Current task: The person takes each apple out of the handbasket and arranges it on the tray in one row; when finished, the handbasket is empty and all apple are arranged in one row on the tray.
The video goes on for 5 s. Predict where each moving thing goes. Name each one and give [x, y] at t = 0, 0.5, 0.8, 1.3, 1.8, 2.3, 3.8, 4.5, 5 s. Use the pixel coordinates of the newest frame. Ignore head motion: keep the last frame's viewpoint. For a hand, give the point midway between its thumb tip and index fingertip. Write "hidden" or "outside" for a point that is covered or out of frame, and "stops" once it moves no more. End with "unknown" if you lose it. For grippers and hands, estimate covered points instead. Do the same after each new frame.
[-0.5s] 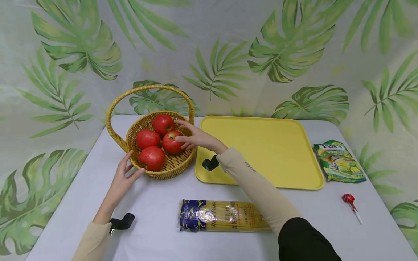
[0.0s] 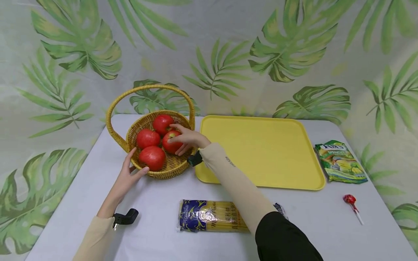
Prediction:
red apple: [172, 142] [170, 142] [168, 140] [173, 135] [197, 134] [221, 136] [217, 142] stops
right hand: [172, 133] [170, 138] [168, 136] [173, 130] [198, 129] [221, 131] [211, 128] [157, 155] [148, 161]

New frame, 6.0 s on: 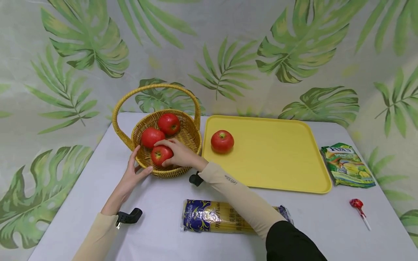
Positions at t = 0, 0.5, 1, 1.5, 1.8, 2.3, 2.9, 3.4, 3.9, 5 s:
red apple: [162, 156] [168, 147] [194, 133] [234, 126] [247, 128] [253, 136] [251, 145] stops
right hand: [162, 154] [170, 142] [198, 127] [239, 120] [252, 122] [258, 131] [257, 139] [256, 133] [222, 133] [157, 140]

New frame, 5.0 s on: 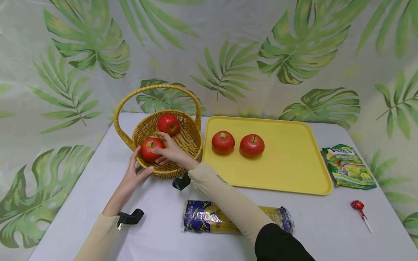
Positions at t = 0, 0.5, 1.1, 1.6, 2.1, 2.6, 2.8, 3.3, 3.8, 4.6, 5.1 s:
red apple: [152, 150] [152, 150] [156, 149] [168, 140] [197, 133] [237, 129] [251, 128] [278, 133] [282, 146] stops
right hand: [158, 141] [155, 144] [157, 143] [171, 134] [201, 126] [241, 123] [255, 122] [282, 126] [287, 140] [288, 136] [261, 132]

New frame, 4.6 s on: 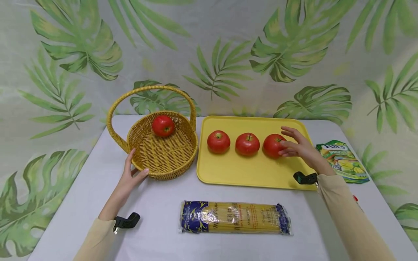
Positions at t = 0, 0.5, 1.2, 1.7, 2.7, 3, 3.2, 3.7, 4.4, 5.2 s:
red apple: [163, 127] [163, 127] [163, 127] [163, 127] [162, 128] [163, 128] [164, 130] [164, 131] [163, 135] [174, 138]
right hand: [282, 134] [255, 131] [193, 128] [170, 122] [163, 128] [163, 129] [164, 130] [164, 130] [162, 129] [177, 130]

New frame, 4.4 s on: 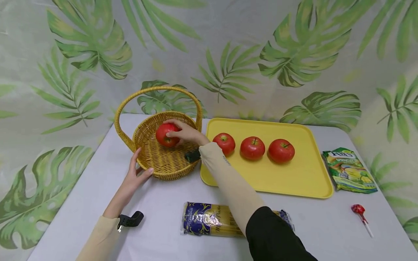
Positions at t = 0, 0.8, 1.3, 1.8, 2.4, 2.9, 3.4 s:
red apple: [168, 135] [180, 138] [216, 138] [254, 138] [298, 139] [315, 153] [310, 156]
right hand: [168, 129] [184, 130] [221, 129] [260, 127] [305, 130] [323, 144] [318, 146]

